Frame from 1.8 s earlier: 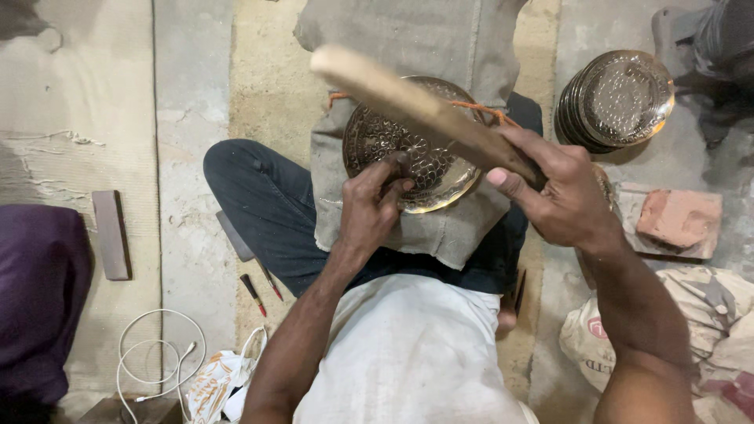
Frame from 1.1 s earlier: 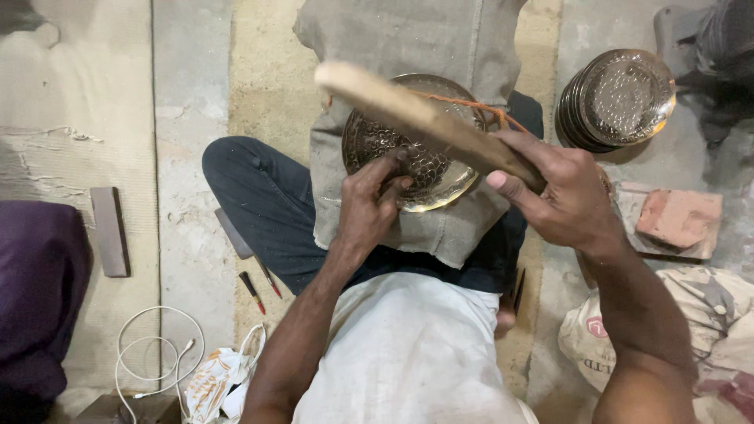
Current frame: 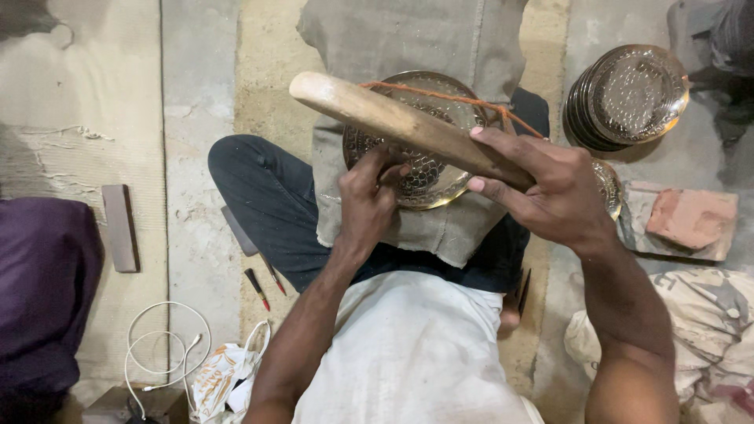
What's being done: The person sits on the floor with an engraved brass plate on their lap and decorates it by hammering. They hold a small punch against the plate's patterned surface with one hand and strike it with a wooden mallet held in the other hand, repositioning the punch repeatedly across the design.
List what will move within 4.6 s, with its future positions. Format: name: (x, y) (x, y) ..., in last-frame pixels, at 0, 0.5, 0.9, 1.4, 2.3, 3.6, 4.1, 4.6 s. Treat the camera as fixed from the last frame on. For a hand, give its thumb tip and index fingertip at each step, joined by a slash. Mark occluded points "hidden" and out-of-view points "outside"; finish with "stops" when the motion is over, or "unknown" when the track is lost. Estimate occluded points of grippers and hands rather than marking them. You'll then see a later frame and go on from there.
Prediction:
wooden mallet stick: (415, 128) (404, 121) (424, 142) (428, 140) (428, 146) (468, 106) (443, 118) (471, 88)
small metal punch: (390, 157) (390, 156) hidden hidden hidden (419, 137) (412, 144) (421, 133)
left hand: (392, 168)/(400, 148) (393, 165)/(398, 149) (395, 166)/(399, 154) (391, 167)/(402, 150) (393, 166)/(404, 148) (414, 154)/(424, 130) stops
right hand: (472, 187)/(479, 131) (467, 179)/(469, 118) (475, 184)/(476, 129) (478, 183)/(480, 129) (480, 184)/(484, 130) (510, 145)/(528, 121) (521, 152)/(510, 111) (519, 155)/(517, 132)

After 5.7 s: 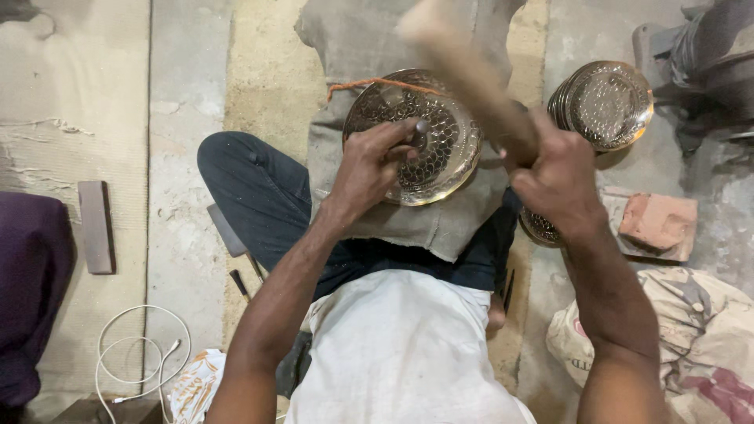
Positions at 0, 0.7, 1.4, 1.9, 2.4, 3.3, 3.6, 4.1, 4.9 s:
wooden mallet stick: (474, 85) (476, 208) (467, 206) (508, 208) (467, 205) (520, 212) (463, 206) (487, 181) (504, 162)
small metal punch: (418, 130) (435, 180) (434, 176) (437, 163) (437, 164) (435, 168) (432, 176) (419, 155) (424, 151)
left hand: (405, 151)/(420, 126) (424, 181)/(447, 180) (421, 179)/(452, 174) (422, 173)/(450, 165) (423, 172)/(449, 165) (414, 170)/(449, 165) (411, 172)/(446, 171) (404, 175)/(428, 141) (402, 170)/(427, 141)
right hand: (510, 160)/(516, 130) (459, 254)/(459, 252) (454, 258)/(460, 248) (459, 257)/(457, 258) (458, 258)/(465, 242) (460, 257)/(463, 244) (451, 260)/(455, 245) (481, 242)/(485, 230) (476, 232)/(484, 210)

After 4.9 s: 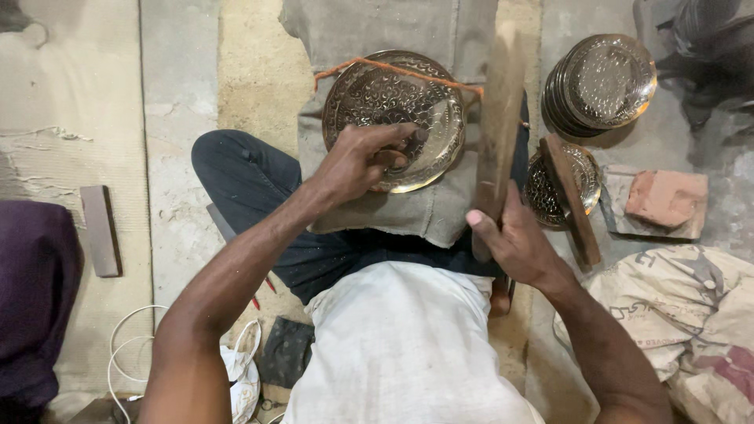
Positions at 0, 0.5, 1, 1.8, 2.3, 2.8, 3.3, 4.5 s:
wooden mallet stick: (497, 144) (456, 148) (448, 164) (508, 164) (462, 118) (447, 108) (459, 87) (451, 104)
small metal punch: (415, 137) (414, 138) (409, 145) (428, 155) (403, 135) stops
left hand: (394, 158)/(417, 126) (387, 160)/(416, 126) (400, 162)/(418, 141) (401, 165)/(432, 146) (402, 162)/(406, 129) stops
right hand: (470, 217)/(480, 194) (469, 214)/(475, 187) (471, 223)/(480, 202) (469, 235)/(478, 218) (497, 177)/(517, 134) (490, 160)/(495, 123) (489, 164)/(493, 124) (485, 175)/(505, 123)

